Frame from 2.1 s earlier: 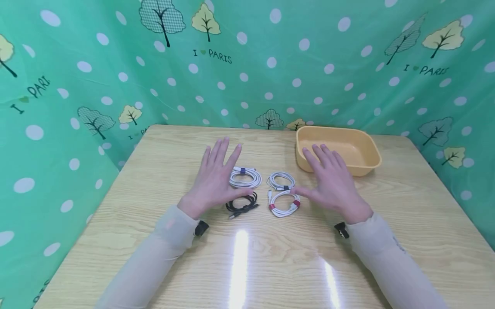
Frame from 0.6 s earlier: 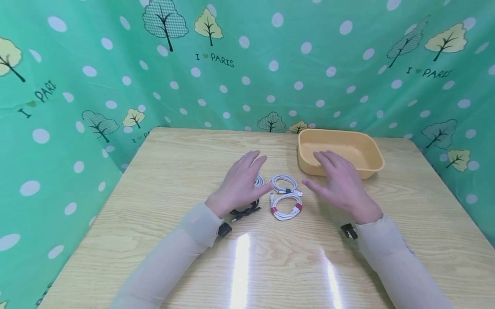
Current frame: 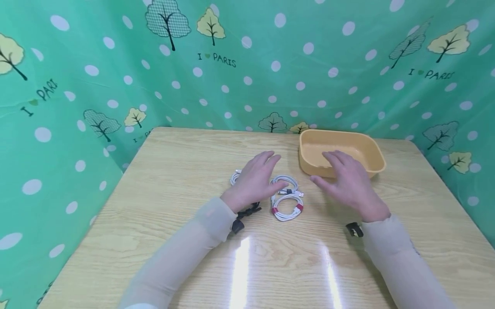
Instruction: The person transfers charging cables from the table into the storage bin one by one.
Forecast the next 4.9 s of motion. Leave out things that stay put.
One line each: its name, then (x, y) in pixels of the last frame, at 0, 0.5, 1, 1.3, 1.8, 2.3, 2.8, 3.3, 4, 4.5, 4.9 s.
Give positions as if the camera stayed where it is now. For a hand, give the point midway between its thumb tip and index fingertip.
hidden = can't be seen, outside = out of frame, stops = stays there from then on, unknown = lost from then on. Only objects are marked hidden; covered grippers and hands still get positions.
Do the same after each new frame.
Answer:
left hand: (282, 170) (289, 170) (297, 168) (303, 167) (308, 161) stops
right hand: (316, 166) (321, 164) (328, 161) (333, 160) (341, 159) (349, 158) (357, 158) (364, 158) (364, 160) (369, 160) (371, 160)

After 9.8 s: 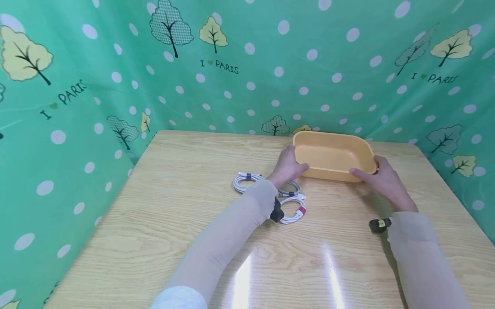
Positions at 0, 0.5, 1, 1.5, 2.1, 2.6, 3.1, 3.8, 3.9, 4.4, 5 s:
orange plastic storage bin: (334, 156) (333, 156) (332, 158) (330, 158) (328, 158) (327, 158) (326, 158) (324, 157) (324, 157) (322, 157) (319, 156)
left hand: (301, 158) (300, 158) (298, 159) (297, 159) (295, 159) (294, 158) (292, 158) (290, 158) (290, 158) (288, 158) (285, 157)

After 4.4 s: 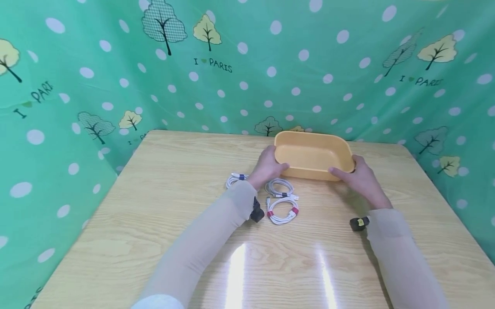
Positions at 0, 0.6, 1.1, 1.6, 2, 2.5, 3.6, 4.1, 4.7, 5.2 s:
orange plastic storage bin: (314, 155) (311, 155) (310, 155) (309, 155) (308, 154) (307, 154) (305, 154) (303, 154) (301, 154) (299, 154)
left hand: (281, 157) (278, 156) (277, 156) (275, 156) (275, 156) stops

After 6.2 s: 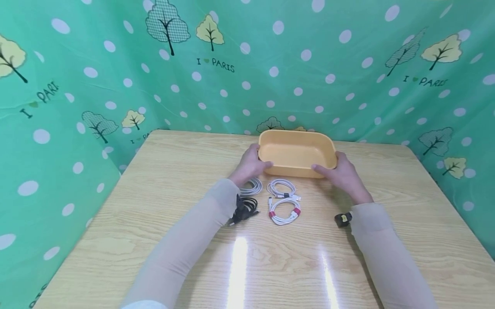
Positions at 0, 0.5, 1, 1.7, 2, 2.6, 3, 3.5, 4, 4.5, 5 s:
orange plastic storage bin: (297, 154) (296, 153) (295, 153) (293, 153) (292, 153) (289, 153) (287, 153) (286, 153) (284, 153) (282, 153) (280, 152)
left hand: (263, 156) (261, 156) (261, 156) (258, 156) (257, 155) (255, 156) (253, 156) (252, 156) (250, 156) (248, 156) (245, 154)

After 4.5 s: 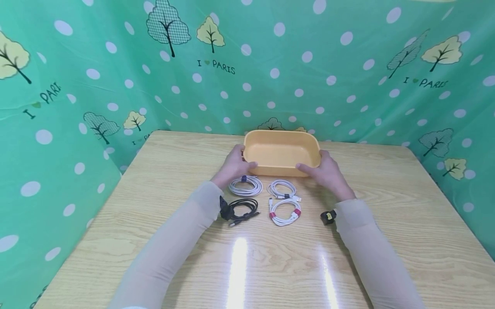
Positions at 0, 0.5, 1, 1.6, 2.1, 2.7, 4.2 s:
orange plastic storage bin: (282, 154) (280, 153) (278, 153) (275, 153) (274, 153) (271, 153) (267, 153)
left hand: (248, 157) (245, 155) (243, 156) (240, 156) (238, 155) (236, 155) (231, 156)
right hand: (307, 158) (305, 158) (302, 158) (300, 158) (297, 158) (295, 159) (290, 159)

